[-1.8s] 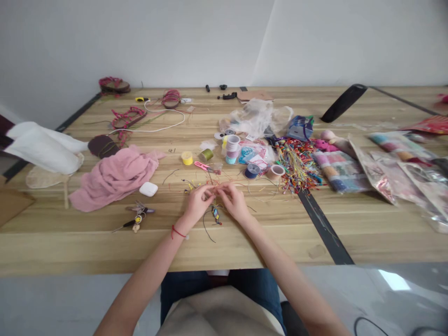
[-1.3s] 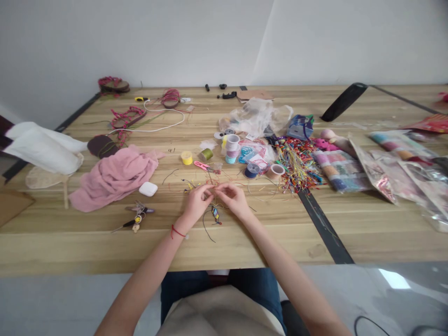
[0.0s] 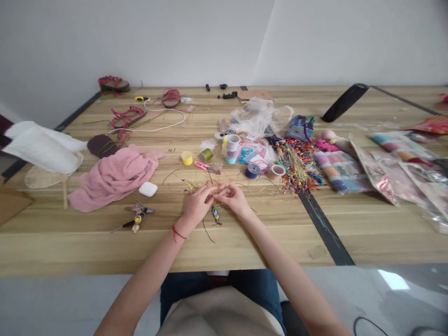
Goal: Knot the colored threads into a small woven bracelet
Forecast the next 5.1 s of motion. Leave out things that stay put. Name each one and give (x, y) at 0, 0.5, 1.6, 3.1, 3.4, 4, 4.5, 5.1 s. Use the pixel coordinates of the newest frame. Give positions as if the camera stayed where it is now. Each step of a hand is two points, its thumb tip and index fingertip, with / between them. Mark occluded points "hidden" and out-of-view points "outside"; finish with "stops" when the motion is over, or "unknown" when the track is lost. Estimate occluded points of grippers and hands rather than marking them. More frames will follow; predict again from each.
right hand: (214, 195)/(221, 190) (213, 196)/(227, 190) (215, 194)/(214, 190) (217, 196)/(213, 190) (217, 193)/(215, 187) (218, 190)/(217, 186) (219, 190)/(219, 186) (225, 184)/(228, 185)

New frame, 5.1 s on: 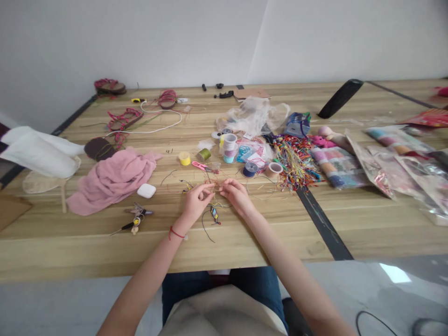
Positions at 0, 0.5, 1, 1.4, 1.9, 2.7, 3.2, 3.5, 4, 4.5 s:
right hand: (223, 184)/(226, 185) (213, 191)/(212, 191) (214, 190)/(212, 191) (217, 189)/(212, 193) (212, 194)/(212, 195) (214, 193)/(212, 193) (215, 192)/(215, 194) (218, 188)/(217, 190) (218, 186)/(219, 185) (213, 190)/(213, 190)

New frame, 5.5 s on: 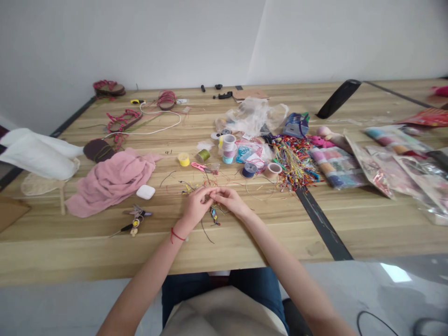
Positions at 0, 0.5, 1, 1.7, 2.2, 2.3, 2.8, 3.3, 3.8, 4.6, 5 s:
right hand: (211, 196)/(212, 197) (213, 191)/(213, 191) (215, 189)/(216, 188) (212, 196)/(223, 189) (214, 192)/(224, 189) (215, 192)/(225, 189) (214, 193)/(211, 190) (214, 194)/(213, 189) (216, 194)/(215, 188) (218, 197)/(214, 194) (218, 194)/(214, 195)

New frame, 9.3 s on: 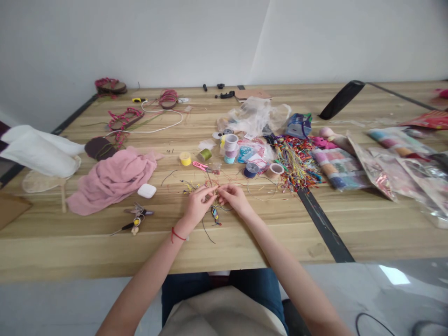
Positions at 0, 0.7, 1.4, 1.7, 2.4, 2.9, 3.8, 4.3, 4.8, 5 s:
right hand: (217, 189)/(218, 191) (216, 189)/(216, 190) (214, 196)/(213, 195) (215, 198)/(214, 196) (213, 196)/(212, 196) (213, 193)/(212, 193) (213, 194)/(213, 194) (212, 197)/(214, 196) (212, 195)/(212, 197) (211, 198)/(213, 197)

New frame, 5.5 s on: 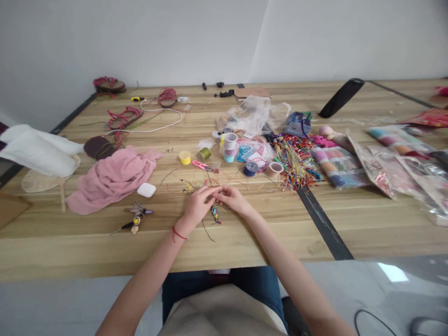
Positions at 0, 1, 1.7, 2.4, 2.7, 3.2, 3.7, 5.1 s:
right hand: (212, 194)/(213, 196) (213, 192)/(214, 193) (214, 192)/(213, 193) (217, 190)/(215, 192) (217, 192)/(214, 192) (217, 191)/(215, 193) (216, 191)/(214, 194) (214, 197)/(213, 185)

